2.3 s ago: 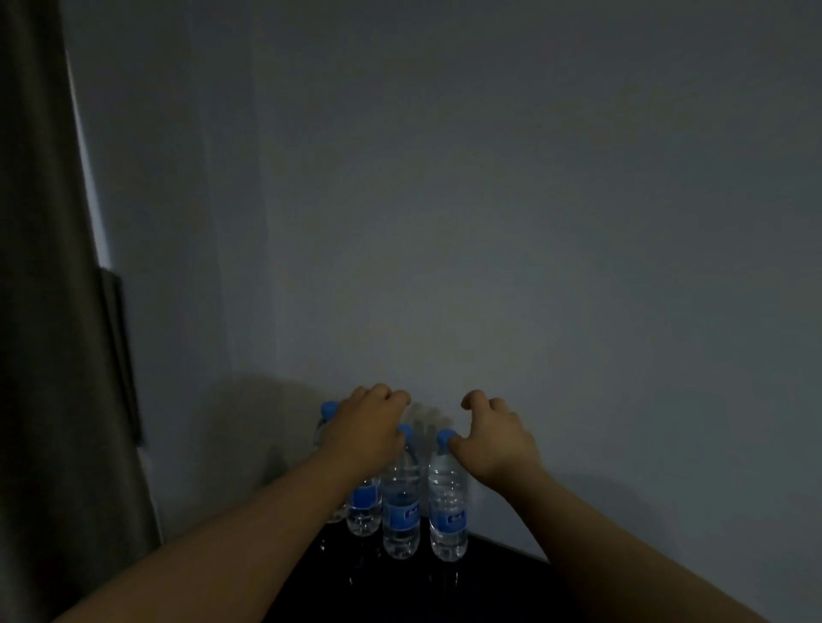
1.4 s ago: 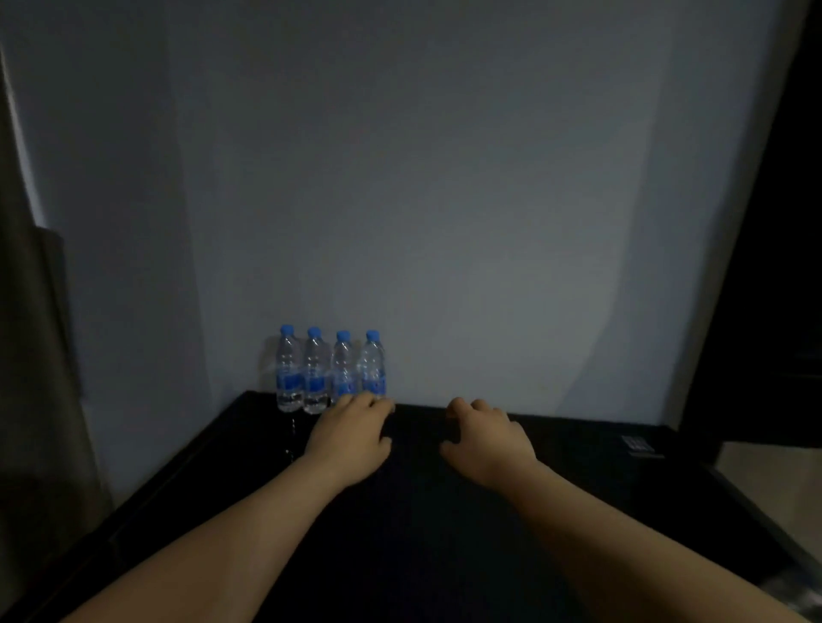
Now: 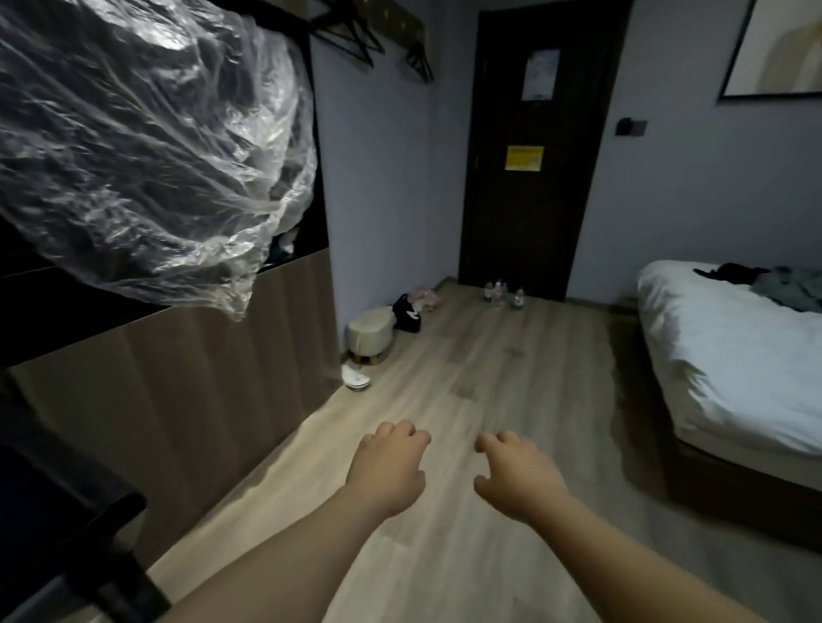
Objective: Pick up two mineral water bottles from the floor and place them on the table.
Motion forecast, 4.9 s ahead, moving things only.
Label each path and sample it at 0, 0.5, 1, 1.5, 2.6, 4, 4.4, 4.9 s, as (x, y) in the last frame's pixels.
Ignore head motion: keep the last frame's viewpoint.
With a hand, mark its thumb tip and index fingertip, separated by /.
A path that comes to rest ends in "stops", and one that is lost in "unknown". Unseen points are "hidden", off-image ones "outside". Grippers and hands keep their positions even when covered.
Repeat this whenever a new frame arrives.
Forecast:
left hand: (419, 460)/(426, 432) (434, 335)/(445, 326) (438, 290)/(443, 284) (434, 262)/(437, 257) (478, 230)/(480, 230) (517, 235)/(515, 236) (511, 240)/(509, 241) (507, 260)/(504, 262)
right hand: (473, 470)/(472, 439) (457, 344)/(460, 332) (455, 291)/(458, 285) (450, 265)/(453, 263) (489, 232)/(493, 233) (528, 236)/(528, 239) (523, 242)/(522, 245) (518, 261)/(517, 264)

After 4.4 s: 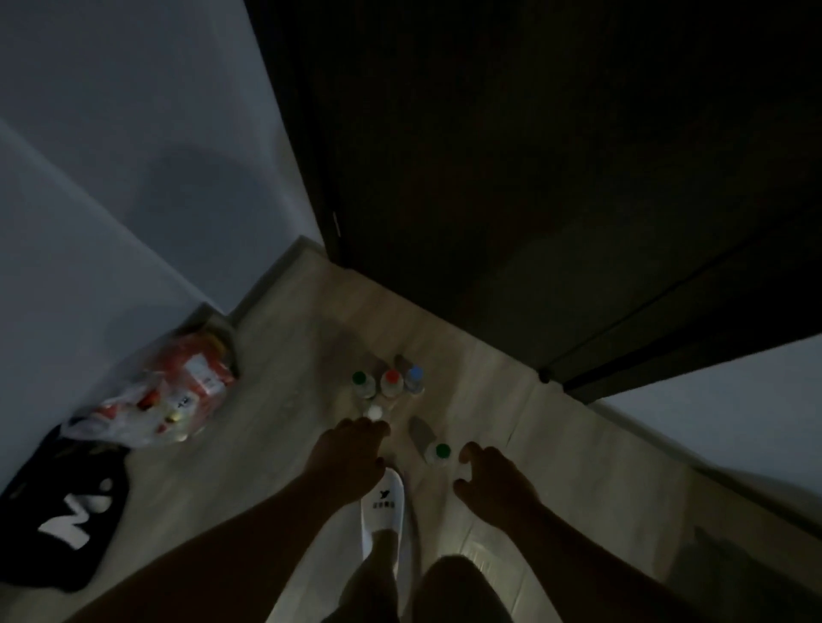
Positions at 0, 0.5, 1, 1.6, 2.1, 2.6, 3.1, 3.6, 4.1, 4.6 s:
green-capped water bottle: (437, 453) (437, 453) (435, 450) (436, 460) (420, 422) (410, 417) (415, 425) (437, 449) (396, 462) (218, 596)
green-capped water bottle: (363, 384) (363, 384) (363, 384) (363, 384) (363, 384) (371, 378) (358, 404) (332, 459) (312, 497) outside
left hand: (389, 450)/(391, 417) (389, 442)/(386, 423) (401, 434)/(397, 424) (402, 439)/(400, 431) (369, 403)/(360, 386) (373, 376)/(370, 366) (356, 404)/(350, 389) (331, 462)/(319, 438) (310, 508)/(290, 483) outside
right hand: (450, 476)/(458, 449) (441, 434)/(445, 422) (433, 439)/(440, 433) (432, 457)/(433, 441) (419, 419)/(417, 402) (404, 410)/(406, 398) (414, 418)/(411, 405) (431, 442)/(423, 426) (389, 462)/(378, 460) outside

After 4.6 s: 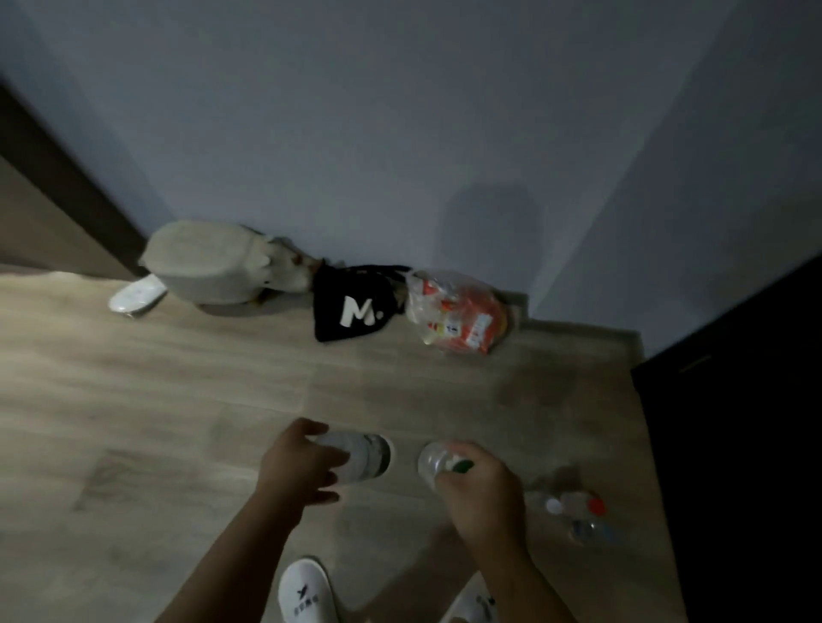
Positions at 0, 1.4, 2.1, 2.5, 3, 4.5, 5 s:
green-capped water bottle: (441, 466) outside outside outside outside outside outside
green-capped water bottle: (349, 456) outside hidden outside outside outside outside
left hand: (347, 455)/(332, 428) outside unknown
right hand: (446, 468)/(439, 442) outside unknown

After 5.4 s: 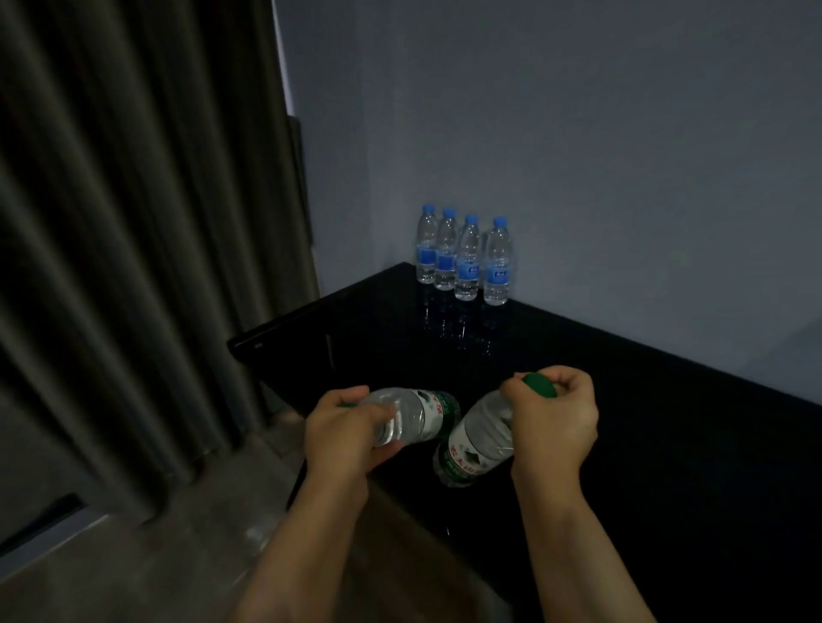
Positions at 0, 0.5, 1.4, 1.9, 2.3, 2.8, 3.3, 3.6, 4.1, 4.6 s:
green-capped water bottle: (483, 434) (538, 321) (557, 278) (554, 282) stops
green-capped water bottle: (405, 416) (480, 318) (517, 281) (519, 285) (517, 284) stops
left hand: (393, 404)/(375, 389) (477, 300)/(463, 291) (521, 266)/(524, 251) (527, 265)/(531, 255) (532, 258)/(522, 244) (536, 253)/(530, 239) (527, 255)/(510, 227) (523, 259)/(518, 241) (501, 270)/(508, 248) (539, 390)/(555, 357)
right hand: (507, 380)/(535, 373) (551, 276)/(571, 271) (558, 237)/(573, 229) (556, 240)/(570, 234) (552, 235)/(564, 232) (549, 240)/(556, 238) (553, 248)/(573, 235) (553, 249)/(569, 235) (541, 260)/(564, 230) (583, 426)/(624, 361)

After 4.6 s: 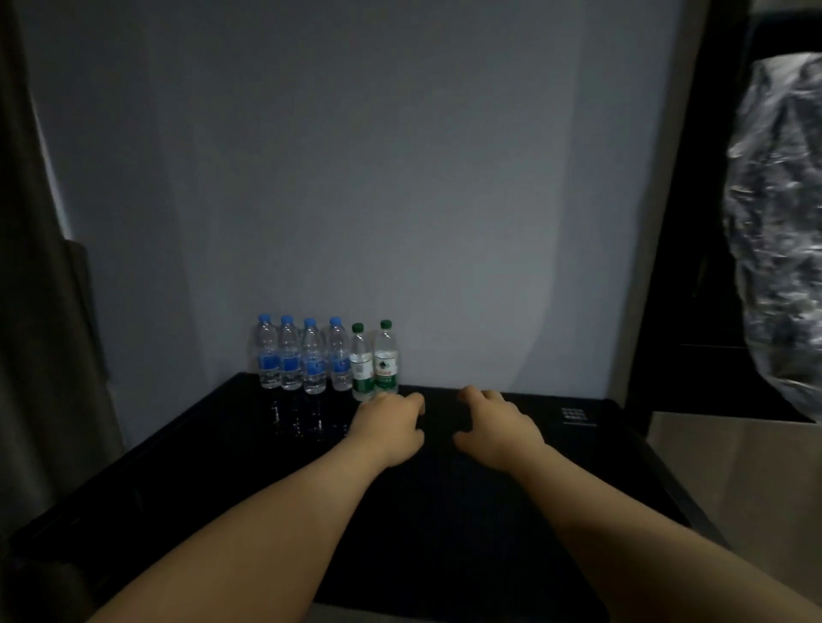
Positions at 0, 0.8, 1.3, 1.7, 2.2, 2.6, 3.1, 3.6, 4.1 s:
left hand: (422, 425)/(422, 403) outside unknown
right hand: (451, 435)/(457, 392) outside unknown

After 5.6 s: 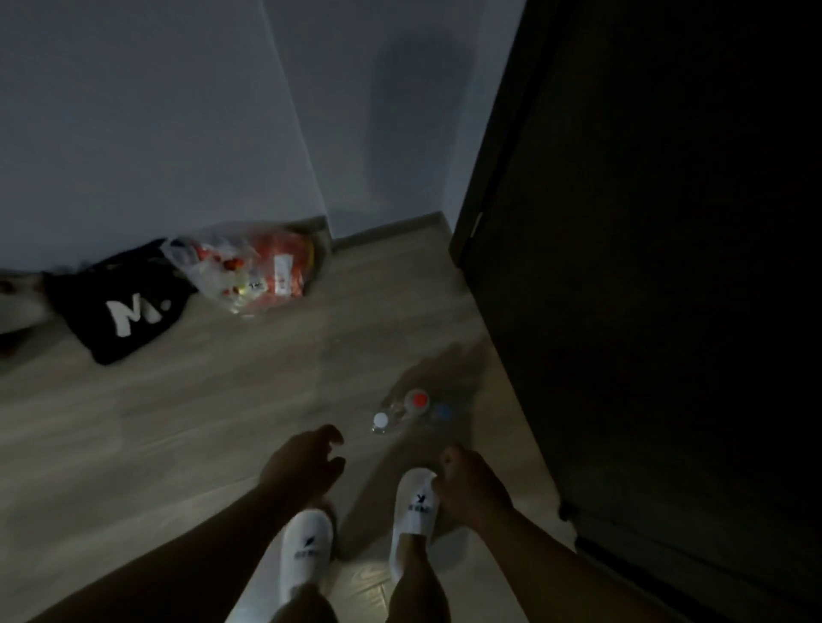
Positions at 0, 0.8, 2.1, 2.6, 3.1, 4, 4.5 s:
white-capped water bottle: (383, 420) (381, 420) (317, 449) (227, 457) (35, 481) outside hidden
red-capped water bottle: (417, 402) (414, 401) (389, 438) (310, 413) (125, 374) outside hidden
left hand: (343, 455)/(341, 437) (391, 414)/(365, 422) (322, 441)/(317, 453) (195, 448)/(210, 468) outside unknown
right hand: (430, 475)/(438, 456) (411, 407)/(416, 387) (379, 440)/(383, 431) (297, 422)/(302, 400) (98, 376)/(83, 360) outside unknown

